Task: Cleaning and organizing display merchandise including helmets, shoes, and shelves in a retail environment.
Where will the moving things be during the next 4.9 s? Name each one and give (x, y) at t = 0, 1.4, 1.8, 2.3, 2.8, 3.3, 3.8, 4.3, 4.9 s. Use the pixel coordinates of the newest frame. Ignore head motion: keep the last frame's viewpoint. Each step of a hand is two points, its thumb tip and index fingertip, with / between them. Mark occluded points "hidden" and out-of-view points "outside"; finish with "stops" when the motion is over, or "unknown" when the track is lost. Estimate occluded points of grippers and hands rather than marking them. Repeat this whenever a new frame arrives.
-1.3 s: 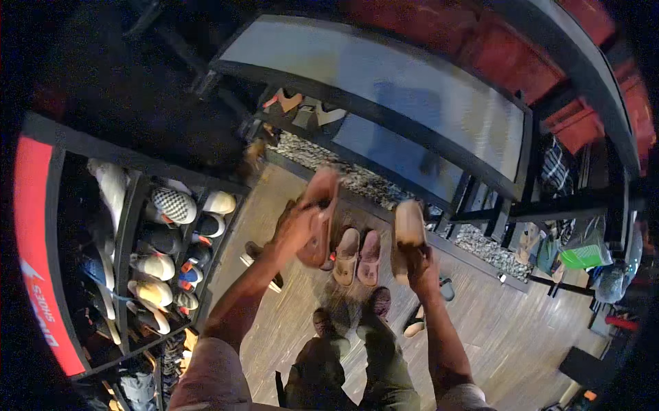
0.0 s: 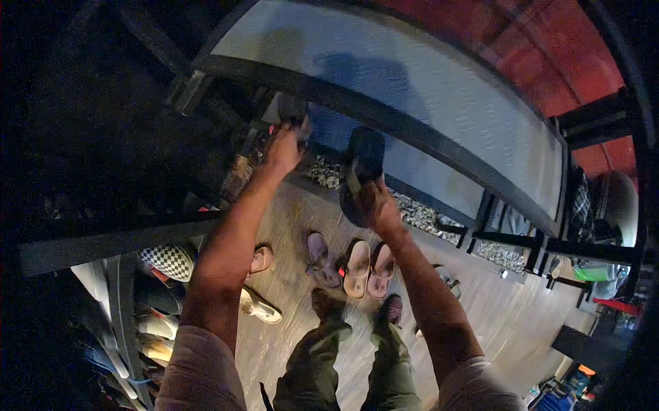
dark flip-flop with pink straps: (291, 115) (315, 291) stops
black sandal with gray straps: (361, 175) (338, 239) stops
dark plaid cloth: (580, 211) (580, 211) (548, 201) (619, 233) (588, 350) hidden outside (493, 149) (367, 85)
left hand: (300, 142)/(299, 122) (377, 332)/(378, 312) (446, 356)/(444, 334) (548, 315)/(542, 298) (552, 353)/(561, 315) outside outside (303, 343)/(305, 325) (299, 320)/(297, 297)
right hand: (364, 196)/(364, 189) (554, 265)/(556, 259) (526, 223)/(525, 215) (609, 233)/(609, 226) (596, 333)/(598, 321) unknown

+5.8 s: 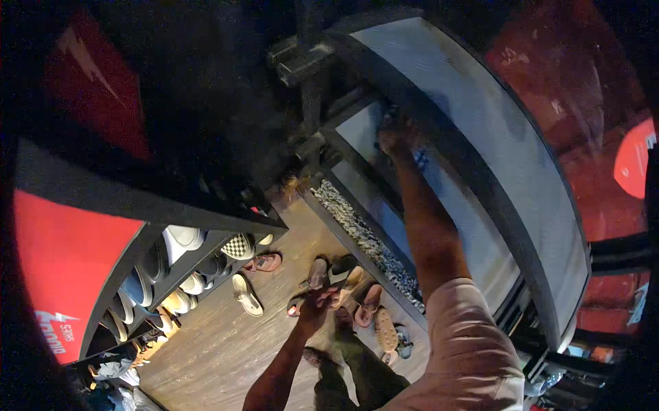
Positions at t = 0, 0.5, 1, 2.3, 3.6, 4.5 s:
dark plaid cloth: (402, 136) (375, 146) (407, 256) hidden hidden hidden
blue cloth: (536, 349) (536, 349) (536, 349) (536, 349) outside outside
left hand: (333, 298)/(334, 290) (342, 293)/(344, 283) (318, 344)/(322, 332) (490, 373)/(491, 365) outside outside
right hand: (392, 127)/(396, 111) (366, 158)/(368, 139) (413, 265)/(415, 254) (489, 376)/(494, 373) outside outside

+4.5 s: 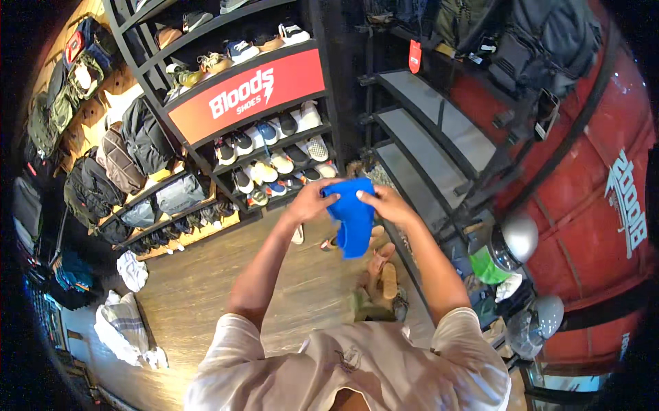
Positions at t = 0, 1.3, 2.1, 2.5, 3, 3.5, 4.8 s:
blue cloth: (352, 214) (340, 112) (345, 117) (341, 111) (343, 111) (352, 100) (410, 188)
left hand: (337, 198)/(343, 182) (334, 105)/(338, 107) (342, 103)/(350, 104) (336, 95)/(339, 89) (338, 95)/(343, 85) (344, 76)/(352, 71) (386, 157)/(389, 158)
right hand: (360, 195)/(357, 194) (357, 104)/(356, 101) (359, 96)/(363, 97) (364, 112)/(375, 112) (376, 111)/(381, 104) (386, 88)/(394, 83) (421, 186)/(426, 191)

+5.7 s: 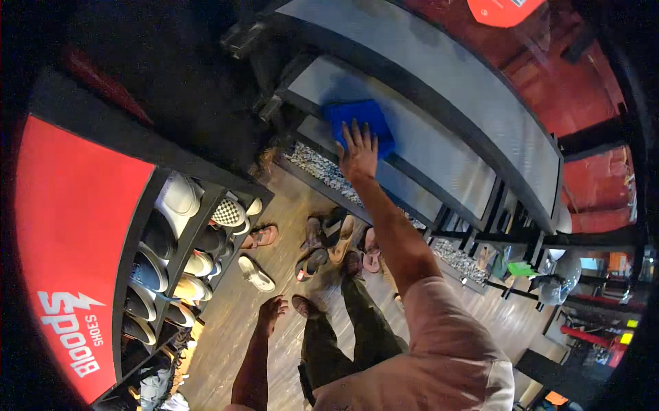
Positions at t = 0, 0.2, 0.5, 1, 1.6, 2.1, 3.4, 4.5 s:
blue cloth: (359, 127) (385, 152) (465, 202) (400, 201) (469, 210) (456, 274) (532, 255) hidden
silver and black striped helmet: (557, 223) (557, 223) (557, 223) (557, 223) (557, 223) (557, 223) (545, 234) (571, 249)
left hand: (279, 300)/(283, 297) (274, 298)/(279, 295) (273, 298)/(278, 295) (300, 293)/(301, 287) (337, 303)/(339, 298) (352, 323)/(355, 315) (518, 241)/(506, 228) (566, 254)/(560, 236)
right hand: (345, 146)/(350, 125) (373, 172)/(376, 150) (447, 209)/(458, 194) (424, 196)/(421, 193) (455, 218)/(463, 202) (476, 277)/(469, 274) (546, 251)/(542, 245) (572, 256)/(559, 242)

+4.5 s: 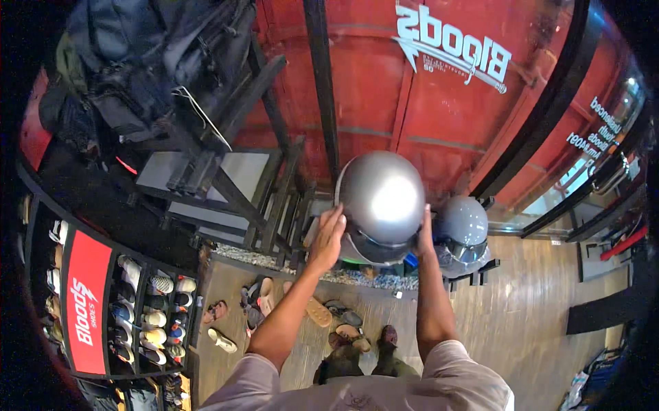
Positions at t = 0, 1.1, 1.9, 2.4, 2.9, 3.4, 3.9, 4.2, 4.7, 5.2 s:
blue cloth: hidden (416, 240) (405, 225) (411, 270) (377, 326) (341, 315) (365, 301) (384, 317) (375, 300) (337, 351)
silver and black striped helmet: (380, 206) (361, 264) (329, 312) (301, 329) (271, 349) (263, 358) (284, 370) (332, 358) (352, 360) (343, 372)
left hand: (339, 219)/(337, 206) (301, 272)/(325, 262) (277, 318)/(289, 304) (240, 324)/(256, 308) (221, 323)/(240, 309) (221, 327)/(241, 314) (239, 344)/(253, 318) (275, 342)/(284, 313) (327, 348)/(322, 318) (338, 362)/(327, 338)
right hand: (428, 207)/(409, 204) (404, 246)/(381, 253) (416, 221)/(416, 219) (413, 277)/(414, 274) (381, 327)/(382, 321) (347, 346)/(347, 311) (349, 338)/(344, 312) (370, 342)/(362, 320) (384, 322)/(372, 293) (326, 371)/(314, 344)

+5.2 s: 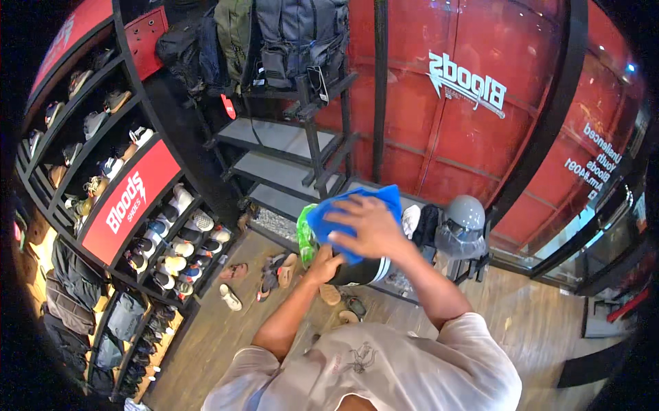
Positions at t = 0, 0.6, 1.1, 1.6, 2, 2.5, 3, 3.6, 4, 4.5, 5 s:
blue cloth: (355, 219) (345, 239) (419, 247) (367, 212) (340, 217) (356, 222) (325, 216) (329, 201) (342, 236) (290, 238) (288, 230)
silver and black striped helmet: (352, 245) (344, 258) (369, 210) (348, 220) (337, 222) (334, 230) (319, 229) (298, 237) (284, 224) (278, 222) (281, 216)
left hand: (348, 255)/(345, 239) (345, 270)/(350, 259) (336, 248)/(351, 233) (315, 210)/(331, 210) (305, 223)/(320, 223) (299, 229)/(313, 235) (286, 232)/(301, 233) (250, 239)/(268, 239) (226, 233)/(242, 222) stops
right hand: (343, 232)/(341, 215) (336, 239)/(337, 224) (416, 230)/(393, 222) (361, 218)/(358, 202) (332, 234)/(329, 212) (345, 236)/(342, 213) (316, 234)/(315, 208) (325, 208)/(327, 189) (339, 206)/(314, 208) (284, 261)/(277, 231) (282, 254)/(274, 222)

